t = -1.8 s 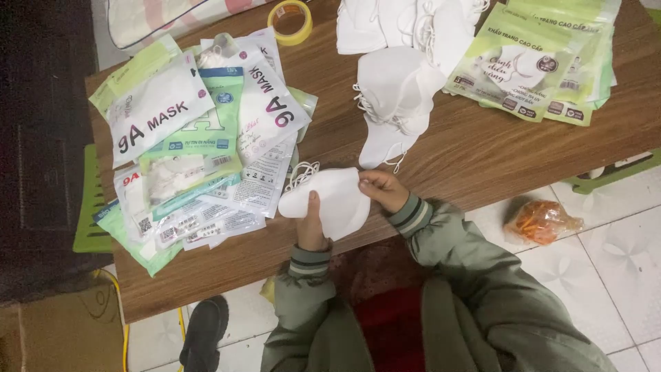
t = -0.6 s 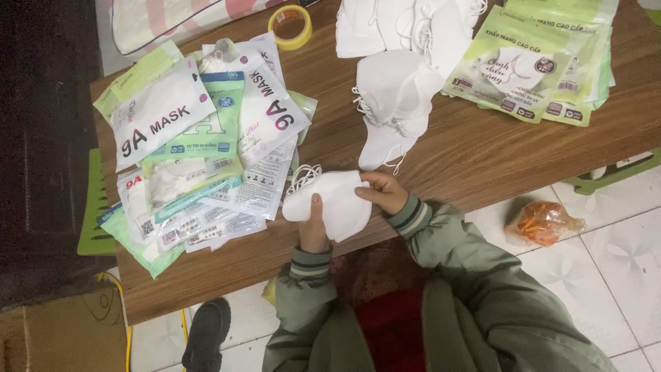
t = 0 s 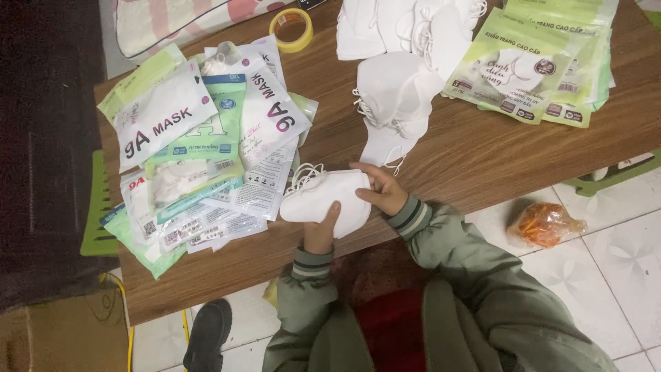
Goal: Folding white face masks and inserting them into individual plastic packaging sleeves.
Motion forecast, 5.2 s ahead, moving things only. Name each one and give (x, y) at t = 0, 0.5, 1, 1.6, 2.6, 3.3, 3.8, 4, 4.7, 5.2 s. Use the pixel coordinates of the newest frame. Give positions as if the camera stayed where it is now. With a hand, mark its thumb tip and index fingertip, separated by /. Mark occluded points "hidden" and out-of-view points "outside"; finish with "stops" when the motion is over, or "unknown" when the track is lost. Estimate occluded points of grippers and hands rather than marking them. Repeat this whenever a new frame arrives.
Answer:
stack of white face masks: (328, 202) (330, 202) (334, 206) (336, 209) (334, 208) (348, 204) (327, 185) (337, 198) (337, 207) (331, 207)
light green plastic mask sleeve: (511, 67) (511, 67) (511, 67) (523, 71) (389, 125) (336, 84) (336, 84) (336, 84) (339, 134) (342, 157)
left hand: (340, 204)/(319, 189) (347, 204)/(318, 186) (347, 201)/(325, 186) (348, 207)/(330, 196) (345, 207)/(324, 197) (330, 204)/(318, 195) (333, 197)/(317, 186) (340, 187)/(326, 178) (343, 203)/(331, 189) (336, 204)/(320, 188)
right hand: (356, 193)/(350, 163) (356, 191)/(351, 168) (357, 186)/(353, 167) (477, 117)/(492, 91) (338, 108)/(332, 102) (336, 8)/outside (339, 17)/(355, 28) (358, 54)/(366, 29) (370, 121)/(366, 98) (377, 170)/(380, 175)

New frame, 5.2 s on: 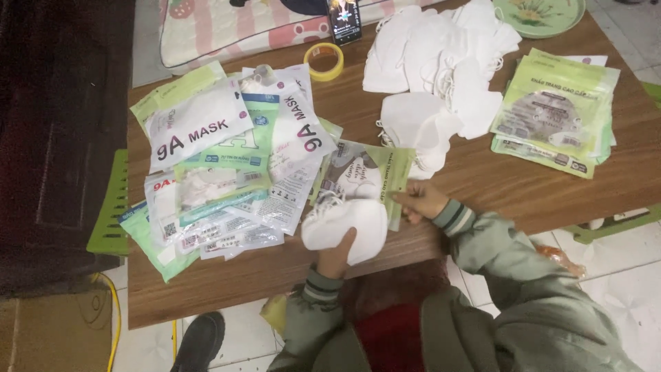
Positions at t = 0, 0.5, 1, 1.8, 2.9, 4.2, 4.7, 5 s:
stack of white face masks: (346, 227) (381, 232) (432, 210) (449, 209) (418, 224) (379, 228) (381, 229) (386, 232)
light green plastic mask sleeve: (364, 181) (364, 182) (356, 185) (355, 185) (343, 209) (339, 213) (342, 209) (347, 211)
left hand: (353, 225)/(336, 209) (391, 236)/(391, 217) (400, 229)/(380, 197) (384, 213)/(384, 199) (370, 214)/(365, 203) (368, 222)/(365, 212) (357, 223)/(357, 208) (365, 226)/(365, 211)
right hand: (393, 197)/(394, 202) (390, 239)/(384, 216) (436, 218)/(442, 204) (451, 215)/(466, 197) (434, 230)/(434, 214) (389, 223)/(384, 204) (388, 220)/(380, 200) (382, 232)/(381, 206)

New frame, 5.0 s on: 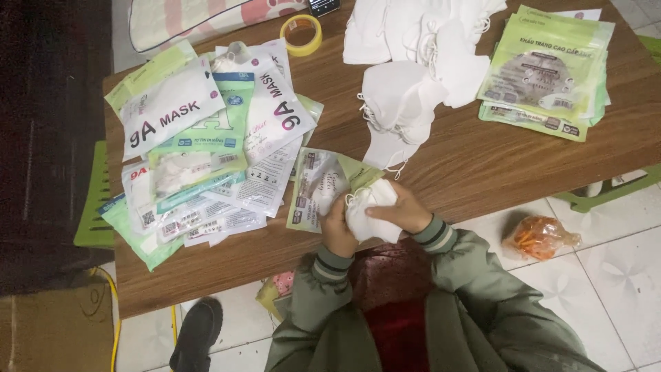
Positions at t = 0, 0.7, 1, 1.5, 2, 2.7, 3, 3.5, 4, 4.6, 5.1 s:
stack of white face masks: (373, 210) (391, 198) (377, 206) (347, 218) (359, 223) (167, 168) stops
light green plastic mask sleeve: (330, 190) (335, 190) (331, 196) (357, 210) (370, 215) (167, 163) (173, 157) stops
stack of white face masks: hidden hidden hidden hidden hidden hidden hidden hidden (388, 101) (360, 177) (357, 180)
left hand: (351, 205)/(349, 189) (357, 211)/(354, 195) (365, 210)/(364, 192) (402, 226)/(406, 207) (318, 233)/(272, 216) (180, 184)/(172, 173) (230, 201)/(195, 166) (352, 218)/(354, 207) (344, 210)/(346, 203) (336, 207)/(340, 203) (322, 202)/(309, 190)
right hand: (370, 210)/(368, 183) (382, 188)/(395, 174) (369, 207)/(373, 193) (370, 209)/(366, 199) (348, 219)/(340, 210) (385, 190)/(377, 180) (404, 174)/(399, 161) (373, 102)/(398, 51) (377, 100)/(374, 73) (373, 176)/(371, 150) (375, 167)/(376, 158)

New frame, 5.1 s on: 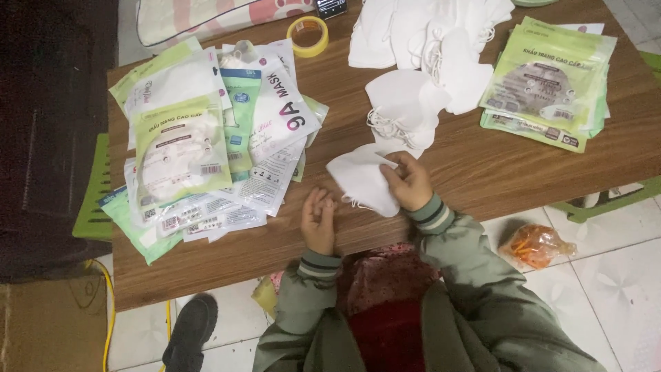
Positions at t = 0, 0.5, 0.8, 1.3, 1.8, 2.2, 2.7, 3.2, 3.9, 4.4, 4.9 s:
stack of white face masks: (366, 180) (352, 213) (352, 216) (349, 214) (352, 216) (353, 216) (354, 216) (355, 221) (353, 218) (357, 216) (365, 223)
white folded face mask: hidden (364, 168) (365, 169) (372, 159) (353, 216) hidden hidden hidden hidden hidden hidden
white folded face mask: hidden hidden hidden hidden (367, 164) (367, 164) (364, 168) (364, 204) hidden hidden hidden
white folded face mask: hidden hidden hidden hidden hidden hidden hidden (362, 163) (362, 163) (370, 171) (408, 202)
left hand: (329, 200)/(317, 188) (327, 202)/(332, 195) (328, 202)/(332, 196) (320, 200)/(330, 196) (315, 199)/(334, 196) (321, 199)/(335, 197) (323, 199)/(335, 197) (320, 201)/(334, 199) (327, 203)/(332, 195) (335, 206)/(338, 199) (324, 206)/(339, 199)
right hand: (385, 167)/(386, 159) (369, 169)/(374, 144) (367, 168)/(377, 138) (396, 140)/(394, 135) (358, 185)/(357, 179) (356, 171)/(361, 143) (365, 154)/(369, 142) (360, 176)/(365, 169) (359, 170)/(363, 142) (356, 163)/(362, 153) (373, 181)/(372, 158)

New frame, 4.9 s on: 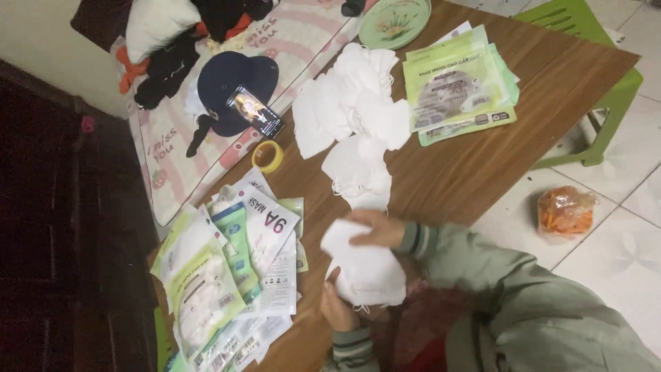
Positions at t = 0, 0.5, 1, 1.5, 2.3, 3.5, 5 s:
stack of white face masks: (370, 279) (360, 275) (355, 278) stops
white folded face mask: hidden hidden (343, 161) (340, 216) (351, 214) (348, 272) hidden
right hand: (349, 242)/(340, 224) (331, 219)/(328, 213) (344, 168)/(345, 167) (333, 194)/(331, 185) (355, 200)/(343, 180) (331, 209)/(331, 205) (354, 181)/(346, 167)

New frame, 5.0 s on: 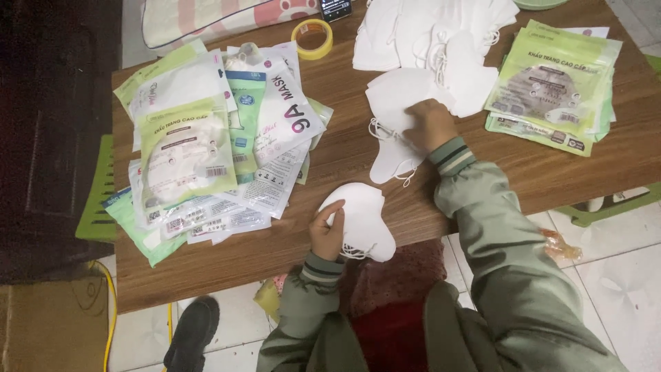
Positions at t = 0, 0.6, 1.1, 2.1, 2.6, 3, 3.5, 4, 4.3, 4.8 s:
white folded face mask: (405, 105) (396, 141) (392, 143) (360, 225) hidden hidden hidden hidden hidden hidden
white folded face mask: hidden hidden hidden (395, 141) (395, 141) (388, 144) (360, 222) hidden hidden hidden
white folded face mask: hidden hidden hidden hidden hidden hidden (411, 100) (408, 101) (407, 102) (385, 146)
right hand: (408, 132)/(407, 111) (394, 173)/(386, 161) (397, 150)/(404, 112) (360, 204)/(360, 195) (401, 143)/(406, 109) (406, 125)/(410, 116) (358, 197)/(358, 187) (416, 126)/(413, 120) (421, 120)/(417, 115) (392, 140)/(392, 131)

